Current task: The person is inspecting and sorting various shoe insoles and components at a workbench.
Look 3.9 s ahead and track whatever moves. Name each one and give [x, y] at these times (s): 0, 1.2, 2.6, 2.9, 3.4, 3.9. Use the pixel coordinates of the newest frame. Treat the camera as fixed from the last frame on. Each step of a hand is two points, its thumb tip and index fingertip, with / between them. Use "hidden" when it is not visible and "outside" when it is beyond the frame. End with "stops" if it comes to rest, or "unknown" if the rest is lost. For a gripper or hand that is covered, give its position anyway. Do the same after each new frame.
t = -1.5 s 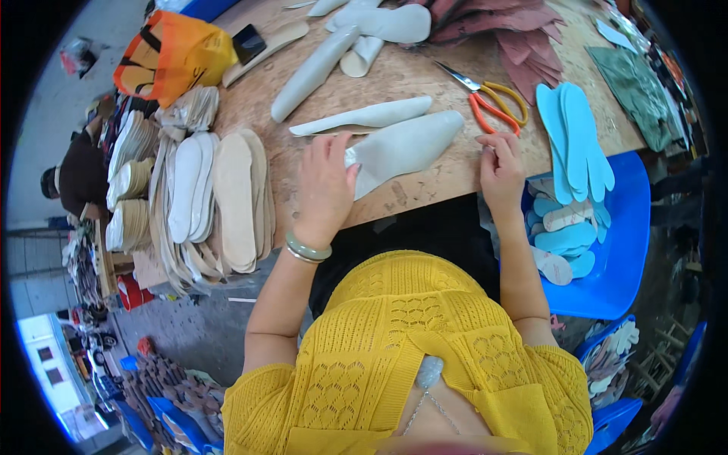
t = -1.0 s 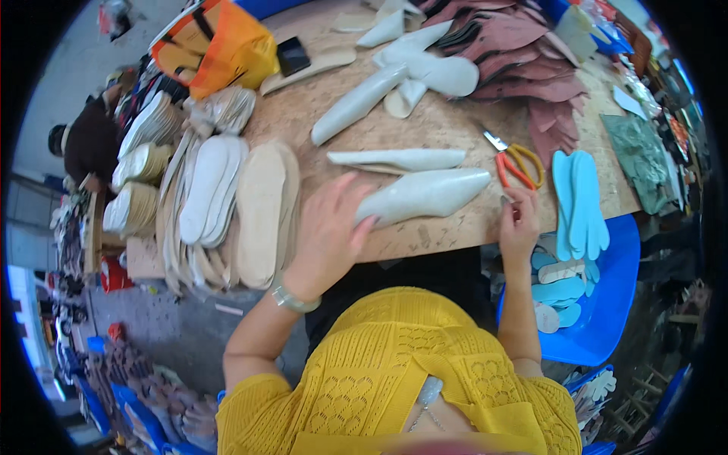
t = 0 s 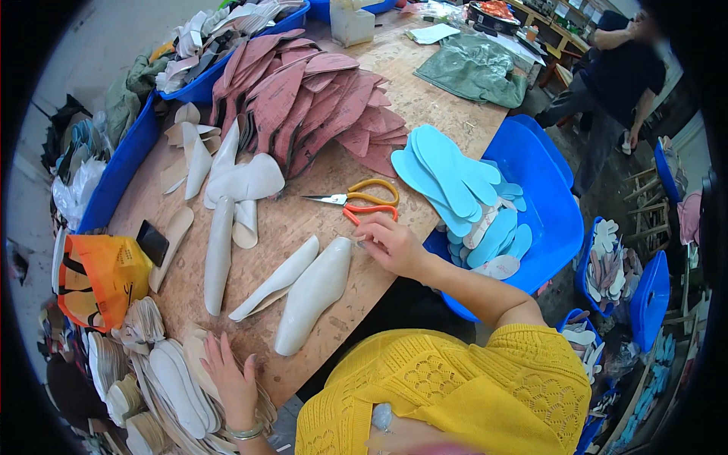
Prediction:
white paper notepad with clips: [433, 33] [433, 33] [427, 19] [336, 70] [290, 75] [286, 85]
left hand: [250, 362]/[223, 337] [379, 320]/[374, 286] [381, 306]/[375, 271] [380, 303]/[373, 265] [387, 300]/[380, 260] [391, 299]/[383, 261]
right hand: [369, 241]/[362, 233] [412, 59]/[415, 54] [434, 8]/outside [267, 72]/[265, 58] [274, 109]/[270, 99] [284, 82]/[260, 66]

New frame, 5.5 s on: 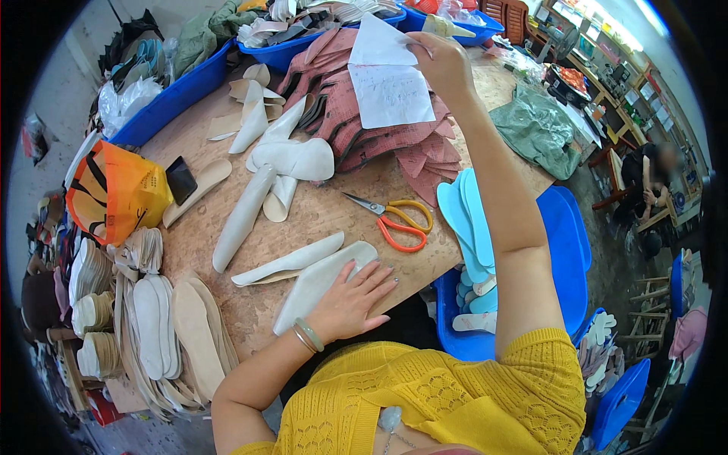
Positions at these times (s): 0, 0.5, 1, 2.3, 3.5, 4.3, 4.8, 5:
white paper notepad with clips: [390, 88] [388, 93] [389, 95] [399, 73] stops
stack of light blue insoles: [472, 216] [472, 216] [472, 216] [472, 216] [472, 216] [472, 216] [494, 210] [506, 188]
right hand: [411, 43]/[407, 34] [405, 48]/[397, 40] [407, 55]/[400, 49] [414, 176]/[415, 149] [411, 253]/[416, 239] [470, 259]/[474, 240] [508, 239]/[506, 224] [511, 256]/[517, 238]

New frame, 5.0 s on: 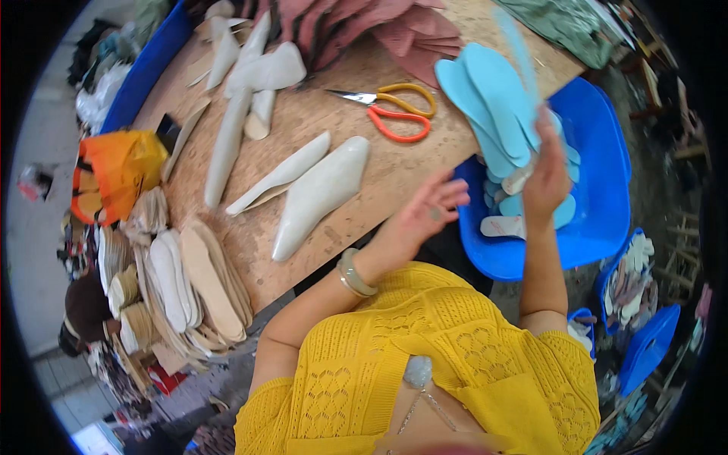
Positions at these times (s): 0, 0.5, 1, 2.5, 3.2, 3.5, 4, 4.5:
stack of light blue insoles: [523, 63] [393, 154] [395, 150] [408, 162] [404, 157] [416, 164] [394, 153] [406, 177]
light blue insole: hidden [499, 89] [508, 67] hidden hidden hidden hidden hidden
light blue insole: hidden hidden hidden [506, 81] [407, 160] hidden hidden hidden
light blue insole: hidden hidden hidden hidden [506, 83] [495, 77] [524, 64] [412, 187]
left hand: [437, 199]/[453, 173] [402, 160]/[418, 143] [402, 151]/[420, 142] [384, 145]/[429, 144] [382, 145]/[424, 140] [368, 158]/[444, 165] [399, 163]/[411, 140] [365, 164]/[431, 170]
right hand: [539, 144]/[543, 120] [490, 110]/[507, 85] [521, 104]/[522, 78] [513, 109]/[516, 87] [494, 99]/[505, 72] [505, 93]/[505, 73] [524, 92]/[535, 68] [505, 175]/[498, 163]

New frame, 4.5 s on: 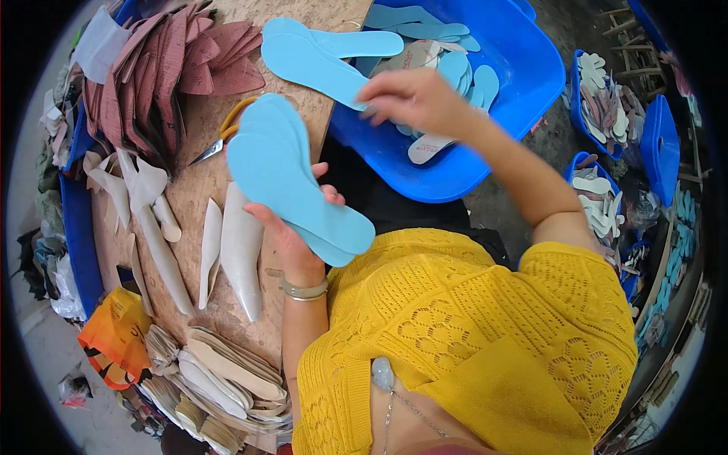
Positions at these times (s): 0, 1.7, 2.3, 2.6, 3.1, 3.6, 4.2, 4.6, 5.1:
stack of light blue insoles: [291, 182] [295, 184] [306, 177] [297, 188] [293, 189] [312, 192] [315, 176] [299, 189] [299, 185]
light blue insole: [485, 89] [485, 95] [406, 80] [283, 199] [282, 199] hidden hidden hidden hidden
light blue insole: hidden hidden hidden [469, 115] [493, 96] [308, 198] hidden hidden hidden
left hand: [239, 208]/[305, 160] [256, 193]/[306, 162] [263, 193]/[304, 148] [258, 206]/[305, 158] [256, 210]/[304, 162] [261, 222]/[329, 161] [334, 201]/[344, 165] [315, 206]/[328, 173] [301, 203]/[323, 169]
right hand: [375, 106]/[360, 101] [492, 72]/[503, 68] [417, 35]/[401, 10] [458, 20]/[464, 6] [518, 55]/[518, 44] [417, 15]/outside [444, 74]/[458, 57] [438, 69]/[445, 69] [443, 64]/[455, 62]

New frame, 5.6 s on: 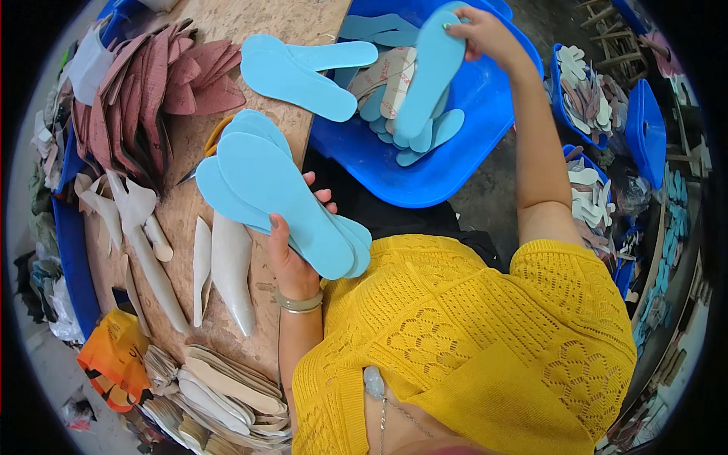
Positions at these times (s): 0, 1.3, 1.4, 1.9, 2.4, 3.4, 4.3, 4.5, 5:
stack of light blue insoles: [280, 196] [281, 197] [281, 196] [277, 202] [274, 208] [258, 214] [211, 240] [220, 251] [236, 79]
light blue insole: hidden [395, 94] [429, 60] [273, 213] hidden hidden hidden hidden hidden
left hand: [271, 211]/[295, 176] [268, 213]/[292, 176] [267, 213]/[291, 176] [249, 227]/[285, 178] [257, 225]/[296, 184] [248, 224]/[256, 179] [215, 310]/[211, 203] [235, 282]/[235, 211] [236, 237]/[214, 203]
right hand: [453, 32]/[454, 30] [390, 94]/[391, 90] [425, 48]/[422, 39] [387, 30]/[385, 23] [365, 59]/[363, 51] [293, 213]/[268, 161] [304, 252]/[267, 216] [316, 252]/[279, 220] [329, 107]/[313, 71]

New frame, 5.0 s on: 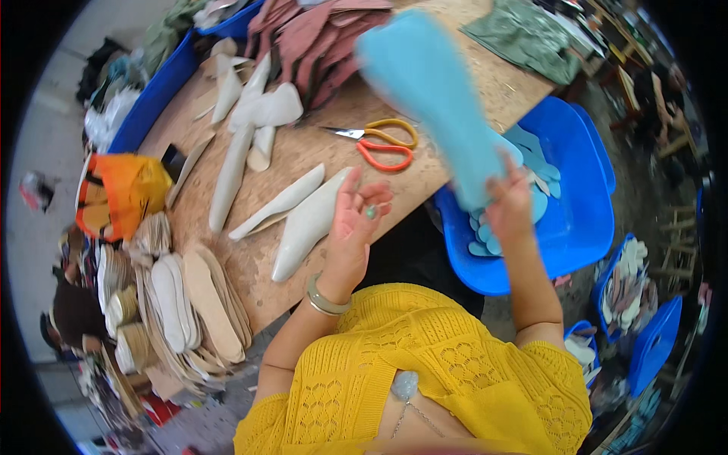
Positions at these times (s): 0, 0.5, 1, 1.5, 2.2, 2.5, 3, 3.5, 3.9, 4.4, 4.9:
wide glossy off-white leather piece: [309, 223] [309, 223] [309, 223] [314, 234] [325, 228] [310, 225] [341, 207] [363, 208] [367, 215] [389, 238] [338, 288]
stack of light blue insoles: [438, 105] [491, 61] stops
left hand: [375, 205]/[363, 168] [339, 274]/[341, 257] [282, 250]/[275, 253] [271, 254]/[267, 231] [269, 253]/[255, 235] [264, 244]/[253, 231] [266, 243]/[253, 230] [280, 245]/[283, 243] [267, 243]/[274, 249] [274, 237]/[282, 234] [272, 246]/[277, 231]
right hand: [485, 179]/[488, 146] [520, 71]/[526, 69] [365, 186]/[366, 162] [333, 204]/[314, 185] [356, 215]/[337, 200] [343, 207]/[342, 188] [278, 263]/[275, 248] [283, 248]/[285, 243] [291, 248]/[284, 241] [292, 249]/[280, 242] [297, 262]/[288, 253]

